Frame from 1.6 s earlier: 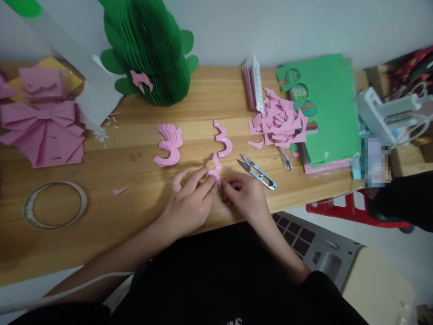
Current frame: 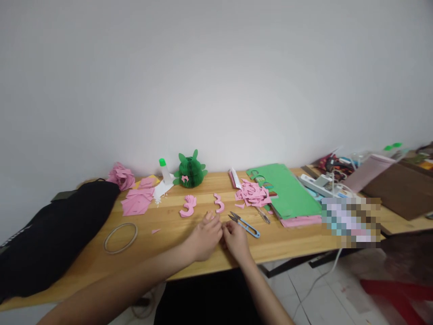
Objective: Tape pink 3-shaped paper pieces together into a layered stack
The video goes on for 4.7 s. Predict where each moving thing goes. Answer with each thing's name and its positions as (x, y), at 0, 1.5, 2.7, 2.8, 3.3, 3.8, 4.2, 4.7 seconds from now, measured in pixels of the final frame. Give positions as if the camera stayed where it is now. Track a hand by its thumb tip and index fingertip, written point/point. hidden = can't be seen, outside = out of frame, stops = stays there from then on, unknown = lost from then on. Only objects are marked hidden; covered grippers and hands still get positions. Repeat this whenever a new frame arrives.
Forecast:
green honeycomb paper rabbit: (190, 172) (193, 171) (197, 145) (196, 139) (197, 130) (195, 124) (195, 127) (198, 126)
left hand: (216, 242)/(222, 232) (181, 174)/(184, 177) (187, 150)/(196, 144) (187, 145)/(200, 141) (186, 138)/(204, 134) (178, 130)/(198, 127) (181, 135)/(200, 132) (185, 137)/(199, 129)
right hand: (222, 226)/(221, 231) (202, 171)/(204, 170) (189, 107)/(205, 124) (192, 98)/(204, 121) (207, 77)/(206, 104) (221, 72)/(215, 93) (238, 118)/(228, 121) (230, 130)/(224, 128)

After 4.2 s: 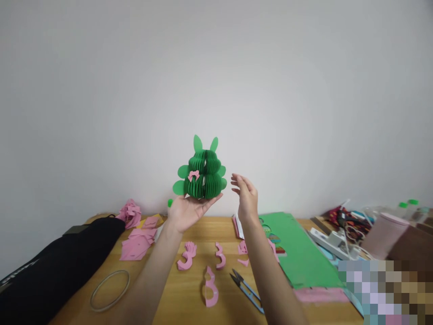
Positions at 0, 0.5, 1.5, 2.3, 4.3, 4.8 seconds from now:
green honeycomb paper rabbit: (204, 174) (207, 173) (210, 180) (201, 208) (194, 215) (194, 215)
left hand: (192, 184)/(208, 182) (195, 186)/(207, 179) (216, 199)/(193, 185) (189, 207)/(202, 207) unknown
right hand: (238, 176)/(231, 175) (232, 184)/(227, 181) (224, 180)/(218, 185) (197, 210)/(206, 185) unknown

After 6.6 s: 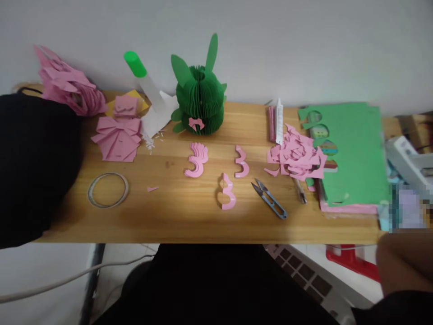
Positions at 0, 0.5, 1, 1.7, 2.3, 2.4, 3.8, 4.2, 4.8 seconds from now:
pink 3-shaped paper piece: (227, 191) (227, 191) (227, 191) (228, 191) (227, 189) (232, 191) (237, 181) (220, 164) (236, 161)

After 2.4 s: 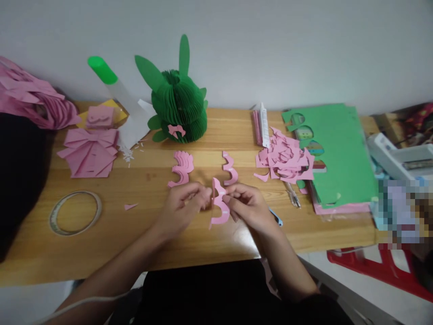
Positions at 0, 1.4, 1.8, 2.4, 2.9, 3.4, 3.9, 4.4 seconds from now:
pink 3-shaped paper piece: (220, 201) (225, 190) (206, 173) (224, 168) (204, 174) (207, 174) (212, 218) (213, 300)
left hand: (209, 190)/(205, 206) (216, 189)/(205, 207) (175, 177)/(168, 202) (221, 170)/(222, 173) (201, 165)/(203, 165) (200, 177)/(199, 184) (186, 232)/(190, 225) outside
right hand: (221, 197)/(223, 199) (229, 190)/(229, 196) (212, 181)/(213, 190) (227, 157)/(228, 161) (230, 157)/(228, 160) (223, 179)/(221, 184) (223, 225)/(225, 223) outside

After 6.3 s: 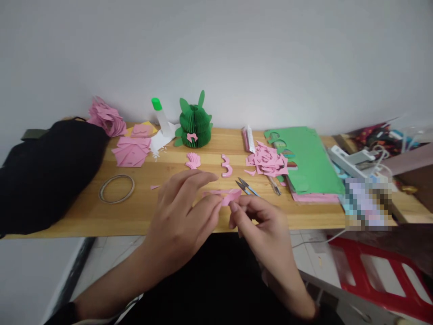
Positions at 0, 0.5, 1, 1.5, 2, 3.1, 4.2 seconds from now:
pink 3-shaped paper piece: (223, 196) (212, 177) (210, 179) (217, 194) (221, 207) (229, 216) (230, 211)
left hand: (214, 201)/(220, 201) (139, 147)/(141, 151) (165, 151)/(162, 156) (211, 197)/(210, 193) (212, 209)/(215, 206) (211, 223)/(217, 224) (210, 222)/(220, 222)
right hand: (229, 204)/(228, 215) (221, 178)/(222, 188) (218, 179)/(219, 186) (225, 185)/(227, 196) (217, 222)/(217, 226) (222, 230)/(222, 250) (223, 229)/(223, 249)

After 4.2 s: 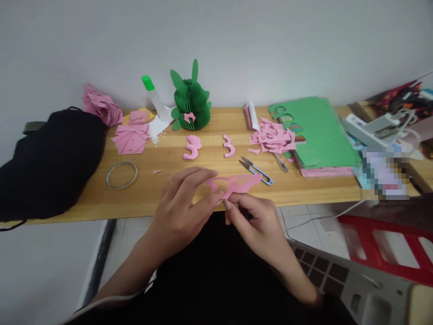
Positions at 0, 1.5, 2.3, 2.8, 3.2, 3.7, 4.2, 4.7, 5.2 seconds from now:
pink 3-shaped paper piece: (233, 185) (222, 152) (220, 167) (221, 166) (218, 162) (217, 161) (215, 160) (221, 168) (217, 163)
left hand: (212, 196)/(222, 196) (150, 134)/(147, 139) (223, 148)/(218, 166) (226, 153)/(220, 170) (223, 152)/(221, 160) (219, 150)/(219, 160) (216, 151)/(215, 161) (214, 171)/(218, 173) (212, 154)/(214, 157)
right hand: (227, 203)/(228, 222) (221, 163)/(225, 173) (230, 177)/(237, 183) (237, 178)/(232, 189) (232, 176)/(224, 178) (217, 168)/(218, 177) (218, 163)/(219, 179) (227, 163)/(234, 172) (232, 146)/(232, 147)

